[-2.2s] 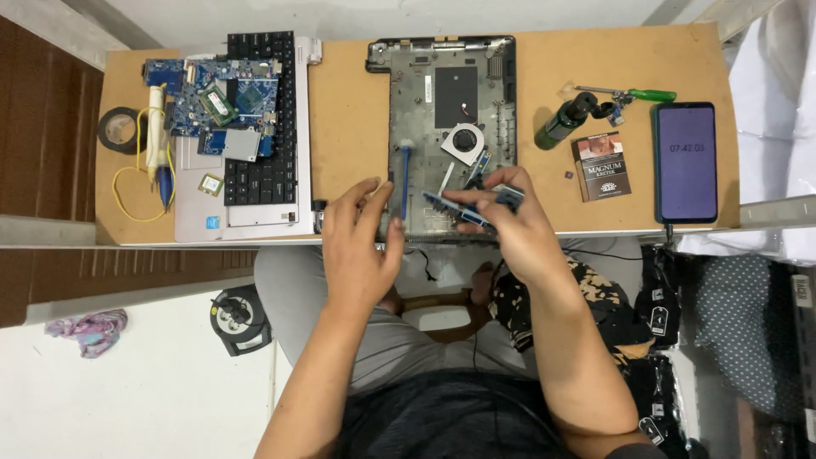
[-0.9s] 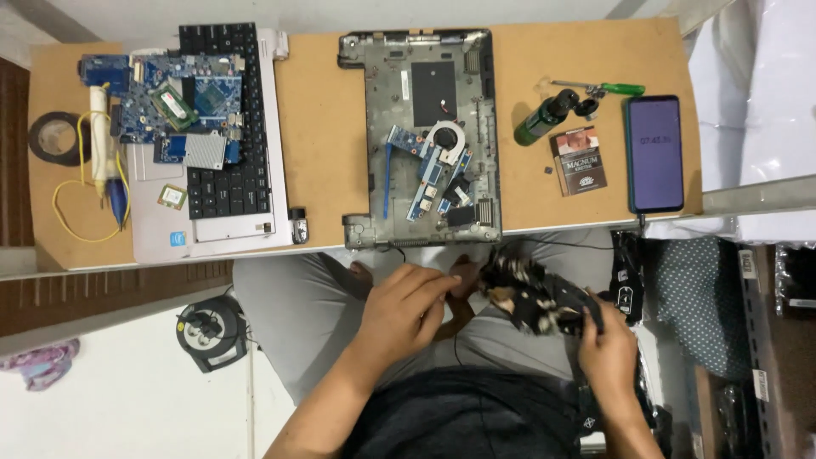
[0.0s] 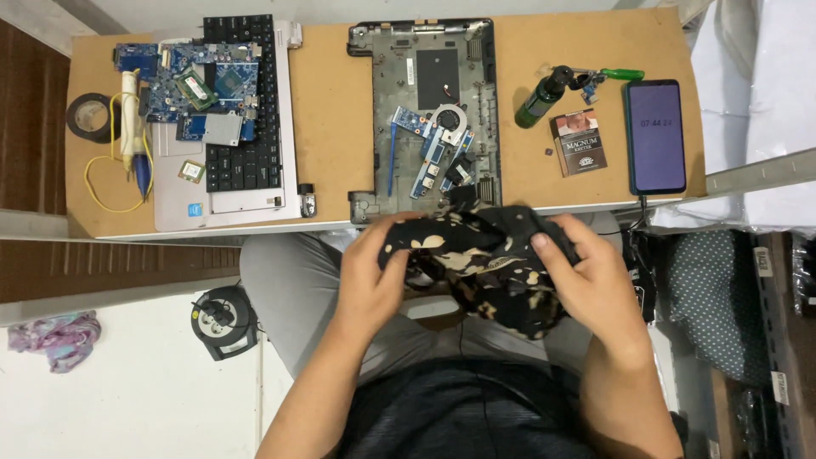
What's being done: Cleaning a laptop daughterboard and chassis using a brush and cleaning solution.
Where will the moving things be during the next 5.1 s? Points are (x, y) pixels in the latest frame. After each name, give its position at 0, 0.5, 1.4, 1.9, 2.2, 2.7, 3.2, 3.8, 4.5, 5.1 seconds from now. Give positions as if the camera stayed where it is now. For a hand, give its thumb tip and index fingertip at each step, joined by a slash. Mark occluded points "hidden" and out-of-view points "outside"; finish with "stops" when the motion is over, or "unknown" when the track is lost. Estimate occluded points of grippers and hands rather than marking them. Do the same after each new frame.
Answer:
blue L-shaped daughterboard: (430, 152) (430, 152) (430, 152) (430, 152) (421, 148) (413, 175) (414, 153) (411, 171) (413, 177) (419, 165)
black and tan patterned cloth: (478, 265) (477, 260) (504, 252) (386, 277) (383, 296) (379, 295) (375, 298) (373, 296) (375, 293) (388, 191)
small blue brush: (391, 156) (391, 156) (391, 156) (391, 156) (391, 156) (391, 156) (395, 98) stops
left hand: (404, 241)/(414, 209) (369, 227)/(382, 258) (450, 316)/(430, 323) (354, 275)/(363, 250) (382, 280)/(379, 268) (381, 277)/(378, 262) (374, 279)/(373, 268) (361, 268)/(365, 265) (365, 265)/(371, 274) (380, 198)/(384, 194)
right hand: (540, 240)/(532, 232) (602, 223)/(585, 275) (586, 203)/(543, 207) (452, 264)/(435, 257) (427, 144)/(424, 121) (398, 176)/(393, 156) (409, 151)/(411, 128) (409, 168)/(404, 145) (415, 151)/(429, 141) (443, 171)/(437, 166)

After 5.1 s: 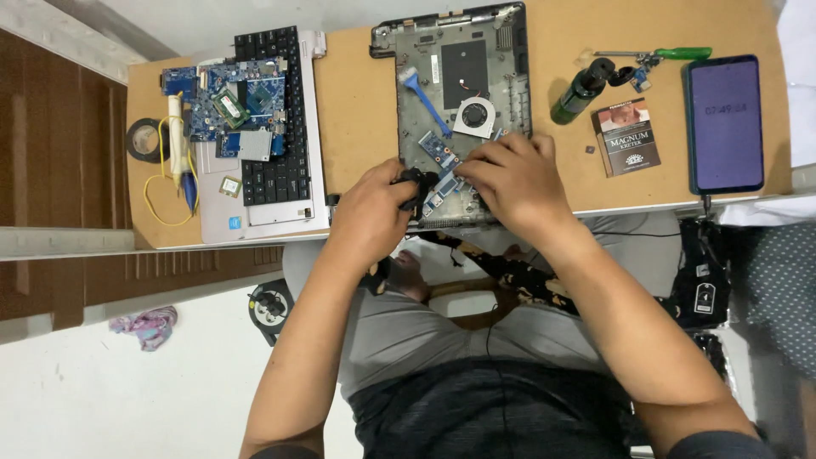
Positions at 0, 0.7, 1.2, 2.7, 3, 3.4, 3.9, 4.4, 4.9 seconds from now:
blue L-shaped daughterboard: (445, 172) (438, 162) (438, 161) (437, 163) (436, 160) (441, 177) (439, 180) (467, 125) (470, 129)
black and tan patterned cloth: (411, 204) (415, 203) (423, 203) (417, 201) (426, 197) (382, 217) (405, 294) stops
left hand: (405, 208)/(410, 203) (405, 216)/(421, 206) (417, 210)/(428, 208) (412, 212)/(424, 201) (417, 215)/(429, 204) (391, 204)/(390, 211) (415, 290)/(420, 299) (412, 289)/(413, 303) (420, 287)/(422, 309)
right hand: (470, 177)/(464, 173) (462, 171)/(457, 171) (461, 171)/(456, 172) (464, 174)/(457, 170) (465, 174)/(455, 168) (487, 156)/(472, 141) (461, 182)/(451, 168) (491, 141)/(486, 135) (491, 145)/(485, 141)

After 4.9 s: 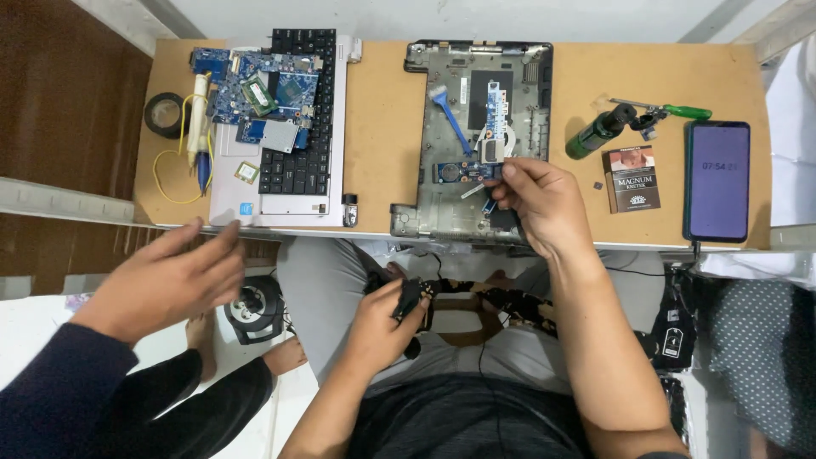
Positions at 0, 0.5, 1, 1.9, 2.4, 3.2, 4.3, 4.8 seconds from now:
blue L-shaped daughterboard: (490, 148) (486, 152) (485, 151) (476, 152) (465, 185) (450, 185) (448, 172) (452, 171)
black and tan patterned cloth: (411, 300) (412, 301) (411, 303) (412, 299) (411, 300) (422, 223) (434, 213) (437, 209)
left hand: (425, 293)/(424, 314) (425, 296)/(423, 316) (425, 297)/(423, 315) (424, 298)/(422, 311) (426, 298)/(428, 308) (416, 225)/(425, 226) (427, 223)/(438, 212) (429, 214)/(442, 204)
right hand: (507, 166)/(501, 162) (505, 170)/(498, 165) (504, 168)/(497, 164) (502, 173)/(501, 161) (484, 181)/(476, 173) (467, 196)/(460, 184) (471, 185)/(462, 186) (474, 187)/(469, 155)

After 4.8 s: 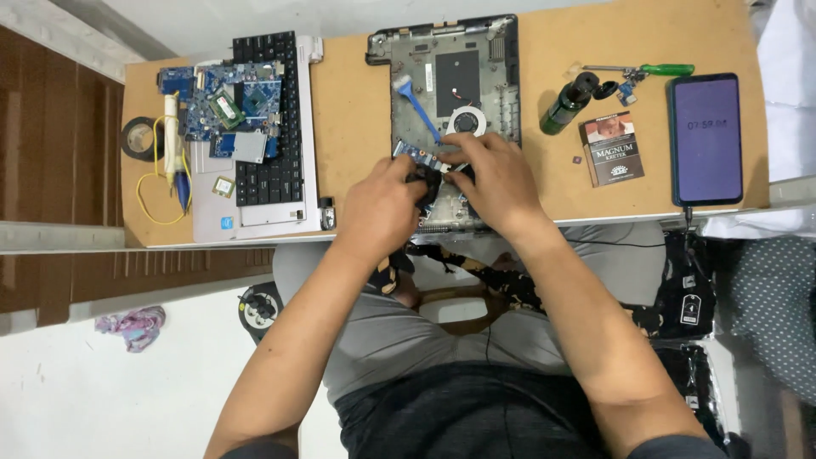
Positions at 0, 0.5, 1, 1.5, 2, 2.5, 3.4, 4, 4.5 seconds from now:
blue L-shaped daughterboard: (427, 162) (429, 179) stops
black and tan patterned cloth: (418, 201) (401, 233) (394, 233) (397, 235) (421, 179) (403, 177) (392, 167) (395, 170) (417, 177)
left hand: (410, 207)/(422, 197) (391, 241)/(399, 233) (383, 245)/(393, 237) (384, 253)/(395, 240) (410, 195)/(416, 190) (397, 187)/(403, 187) (386, 185)/(389, 176) (392, 194)/(393, 184) (408, 199)/(413, 193)

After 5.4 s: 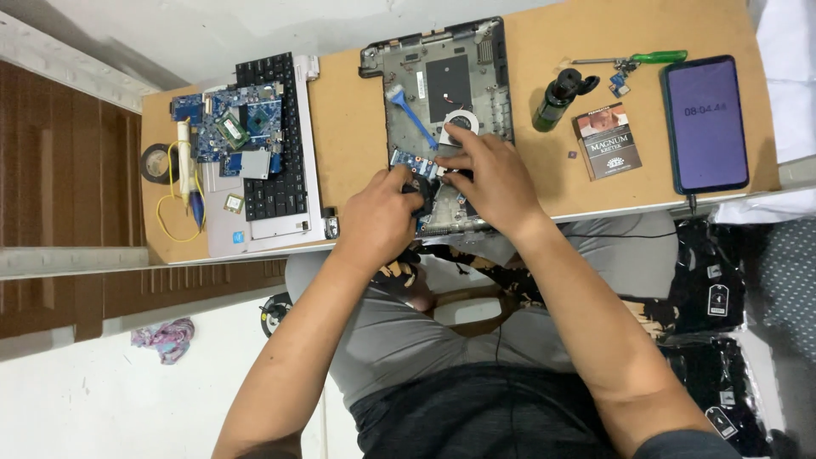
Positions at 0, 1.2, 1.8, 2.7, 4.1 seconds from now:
blue L-shaped daughterboard: (423, 170) (420, 175) (426, 146) (436, 156) (439, 172)
black and tan patterned cloth: (416, 198) (373, 215) (416, 178) (377, 305) (609, 302)
left hand: (407, 216)/(415, 215) (387, 221)/(393, 215) (424, 199)/(420, 191) (373, 300)/(381, 304) (439, 341)/(463, 332)
right hand: (447, 179)/(445, 131) (453, 170)/(443, 162) (439, 178)/(437, 157) (453, 177)/(457, 151) (689, 284)/(710, 284)

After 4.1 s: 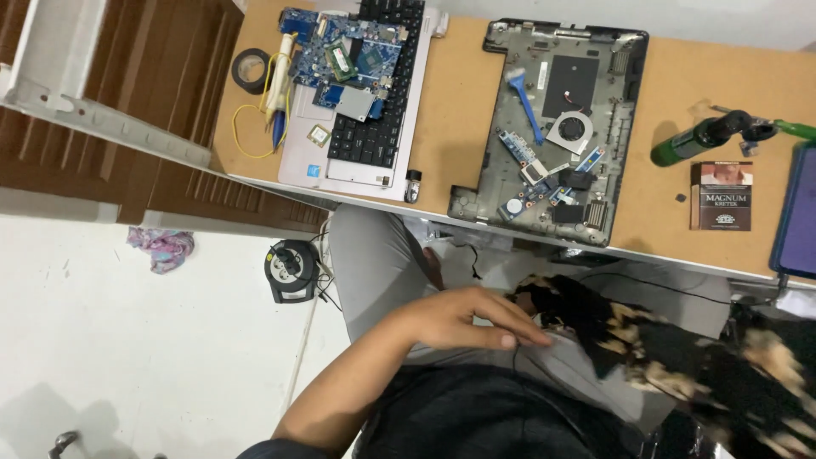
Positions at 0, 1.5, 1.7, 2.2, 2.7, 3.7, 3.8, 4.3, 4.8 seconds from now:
black and tan patterned cloth: (663, 351) (641, 322) stops
silver laptop palmrest with keyboard and boards: (357, 97) (381, 88) (383, 95) (388, 100) stops
metal tweezers: hidden hidden hidden (304, 120) (304, 120) hidden hidden (478, 216) (523, 186)
left hand: (515, 338)/(545, 337) (312, 165)/(301, 166) (304, 176)/(297, 177) (326, 176)/(324, 161) (313, 180)/(306, 162) (282, 92)/(281, 93) (263, 81)/(265, 82) (480, 223)/(482, 211) (520, 183)/(512, 184)
right hand: (747, 357)/(769, 364) (520, 333)/(513, 309) (542, 325)/(540, 308) (537, 325)/(528, 305) (698, 168)/(740, 138) (725, 207)/(795, 174) (729, 228)/(768, 208) (548, 199)/(541, 193) (546, 198)/(535, 192)

